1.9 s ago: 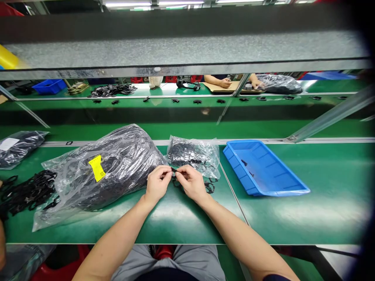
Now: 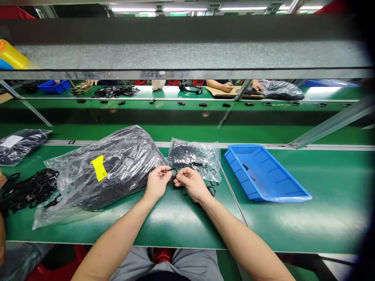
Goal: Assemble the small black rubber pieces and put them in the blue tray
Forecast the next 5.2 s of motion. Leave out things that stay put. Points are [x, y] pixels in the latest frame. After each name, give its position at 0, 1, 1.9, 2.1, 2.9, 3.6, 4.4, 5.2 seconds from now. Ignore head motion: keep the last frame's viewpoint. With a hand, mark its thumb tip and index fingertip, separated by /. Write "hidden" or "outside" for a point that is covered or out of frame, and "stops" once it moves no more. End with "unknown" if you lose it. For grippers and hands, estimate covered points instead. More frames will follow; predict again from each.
black rubber ring assembly: [174, 172] [177, 174] [175, 173] [175, 174] [175, 174] [175, 176] [175, 174] [197, 162]
left hand: [172, 172]/[171, 169] [174, 176]/[177, 174] [173, 175]/[172, 170] [172, 174]/[173, 174] [171, 175]/[173, 175] [173, 178]/[175, 179] [174, 175]/[174, 171] [175, 176]/[177, 170]
right hand: [175, 174]/[178, 175] [182, 175]/[179, 178] [178, 175]/[176, 173] [176, 177]/[174, 174] [178, 176]/[175, 172] [178, 177]/[174, 177] [177, 175]/[175, 174] [200, 161]/[199, 160]

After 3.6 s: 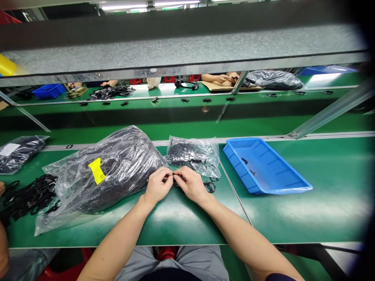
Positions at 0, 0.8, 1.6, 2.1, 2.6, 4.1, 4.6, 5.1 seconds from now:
black rubber ring assembly: [173, 175] [174, 172] [194, 159] [220, 161] [245, 162] stops
left hand: [171, 176]/[174, 177] [172, 174]/[172, 170] [173, 175]/[175, 168] [170, 176]/[175, 169] [172, 177]/[177, 171] [182, 191]/[187, 188] stops
right hand: [176, 175]/[173, 176] [175, 174]/[174, 172] [198, 158]/[197, 157] [224, 152]/[224, 151] [202, 161]/[198, 160] [194, 169]/[189, 167] [194, 177]/[192, 176] [205, 160]/[206, 162]

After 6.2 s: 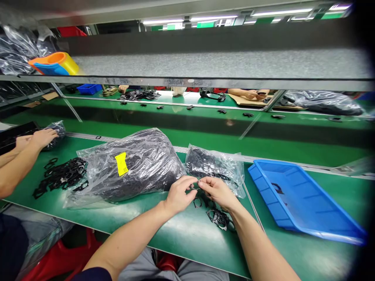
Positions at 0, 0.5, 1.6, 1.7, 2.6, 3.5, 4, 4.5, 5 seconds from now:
small black ring: [194, 187] [194, 180] [198, 186] [196, 185] [197, 181] stops
left hand: [195, 191]/[200, 181] [193, 180]/[191, 176] [198, 185]/[192, 185] [196, 182]/[190, 181] [195, 182]/[193, 176] [193, 182]/[193, 178] stops
right hand: [199, 182]/[201, 187] [201, 177]/[202, 181] [198, 183]/[196, 177] [200, 178]/[199, 178] [198, 179]/[199, 183] [199, 180]/[199, 185] [199, 181]/[202, 178] stops

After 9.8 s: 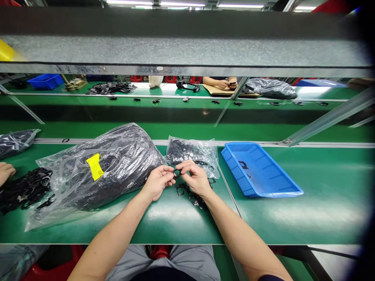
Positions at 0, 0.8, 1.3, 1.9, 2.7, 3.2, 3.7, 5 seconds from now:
right hand: [182, 173]/[182, 175] [175, 173]/[171, 168] [176, 172]/[177, 170] [180, 172]/[177, 174] [175, 173]/[175, 172] stops

